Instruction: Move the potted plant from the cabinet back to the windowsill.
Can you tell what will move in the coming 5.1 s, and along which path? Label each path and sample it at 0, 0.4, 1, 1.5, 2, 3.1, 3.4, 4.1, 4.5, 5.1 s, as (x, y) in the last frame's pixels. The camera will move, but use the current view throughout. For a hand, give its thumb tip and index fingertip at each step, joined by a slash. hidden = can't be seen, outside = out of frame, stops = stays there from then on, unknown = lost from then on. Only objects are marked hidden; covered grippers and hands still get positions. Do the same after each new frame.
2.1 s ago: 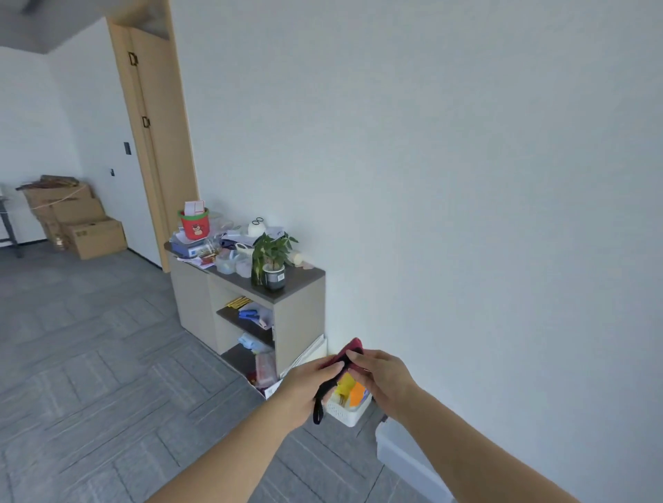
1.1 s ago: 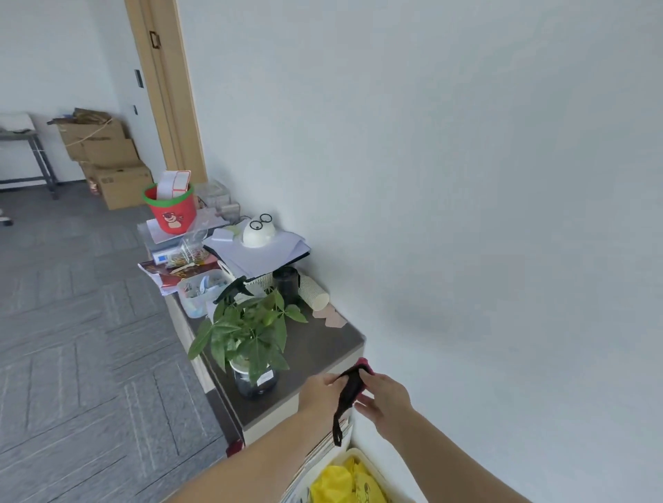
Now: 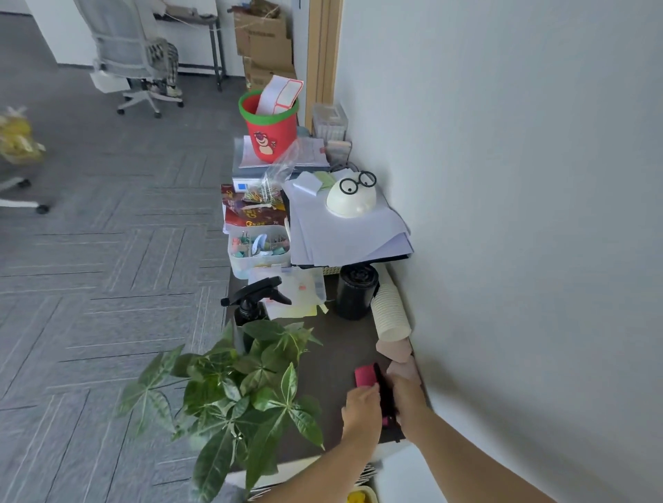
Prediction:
pink and black rag: (375, 390) (370, 397) (363, 410) (363, 410) (363, 410) hidden hidden hidden hidden hidden
potted green plant: (238, 404) (238, 404) (240, 404) (204, 415) hidden hidden hidden hidden hidden hidden
left hand: (376, 385)/(383, 386) (363, 408)/(372, 398) (241, 448)/(207, 409) (222, 459)/(197, 408) outside unknown
right hand: (377, 379)/(373, 387) (388, 384)/(377, 385) (241, 446)/(274, 409) (210, 463)/(238, 421) outside unknown

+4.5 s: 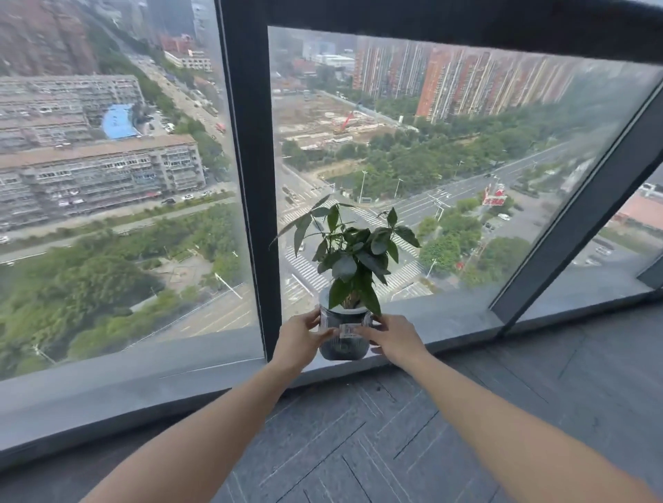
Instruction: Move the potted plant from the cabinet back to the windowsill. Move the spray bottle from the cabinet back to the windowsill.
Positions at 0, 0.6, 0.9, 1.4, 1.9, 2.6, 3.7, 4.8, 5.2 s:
potted green plant: (347, 288) (321, 329) (312, 347) (307, 349) stops
left hand: (340, 330)/(326, 308) (318, 354)/(312, 343) (311, 365)/(304, 355) (300, 363)/(297, 357) (306, 374)/(290, 362) (384, 308)/(382, 305) unknown
right hand: (352, 326)/(363, 316) (327, 352)/(328, 343) (321, 365)/(320, 360) (322, 364)/(316, 365) (322, 373)/(326, 356) (393, 313)/(393, 307) unknown

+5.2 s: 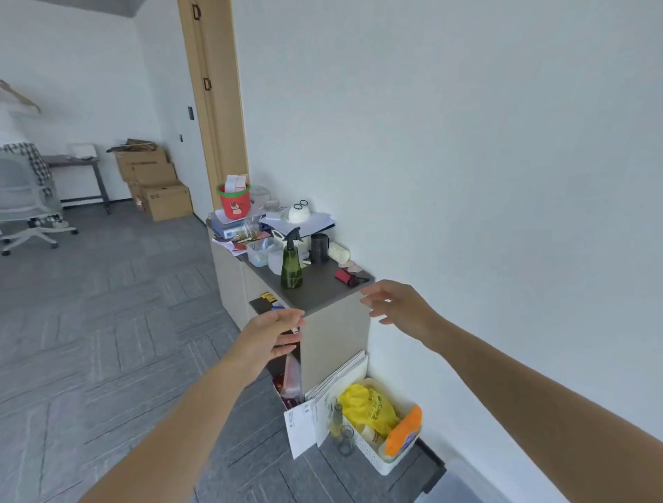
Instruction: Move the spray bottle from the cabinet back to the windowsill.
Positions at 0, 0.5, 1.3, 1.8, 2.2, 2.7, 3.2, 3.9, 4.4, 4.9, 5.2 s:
green spray bottle: (291, 263) (291, 263) (290, 257) (277, 256) (198, 268) outside hidden hidden hidden hidden hidden
left hand: (299, 316)/(303, 313) (288, 250)/(265, 232) (297, 271)/(291, 264) (288, 270)/(276, 263) (217, 279)/(190, 279) outside unknown
right hand: (368, 303)/(362, 296) (307, 235)/(320, 227) (283, 259)/(288, 253) (269, 254)/(272, 250) (190, 268)/(184, 263) outside unknown

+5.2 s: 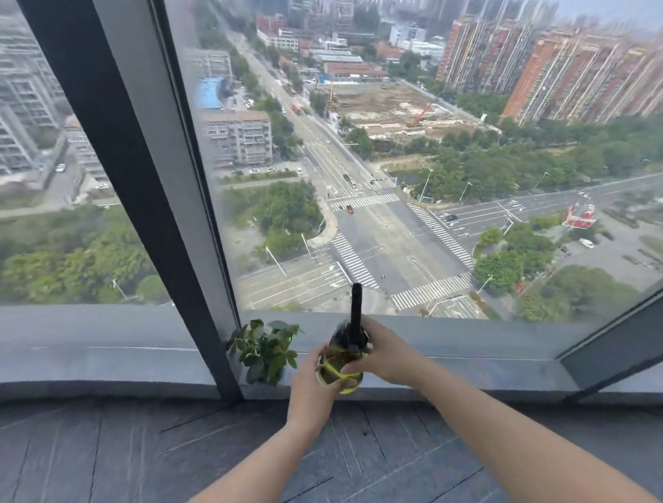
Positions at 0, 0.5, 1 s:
green spray bottle: (345, 353) (325, 374) (321, 363)
left hand: (356, 382)/(339, 352) (331, 390)/(317, 370) (326, 378)/(313, 363)
right hand: (342, 369)/(342, 327) (326, 385)/(324, 360) (322, 371)/(322, 350)

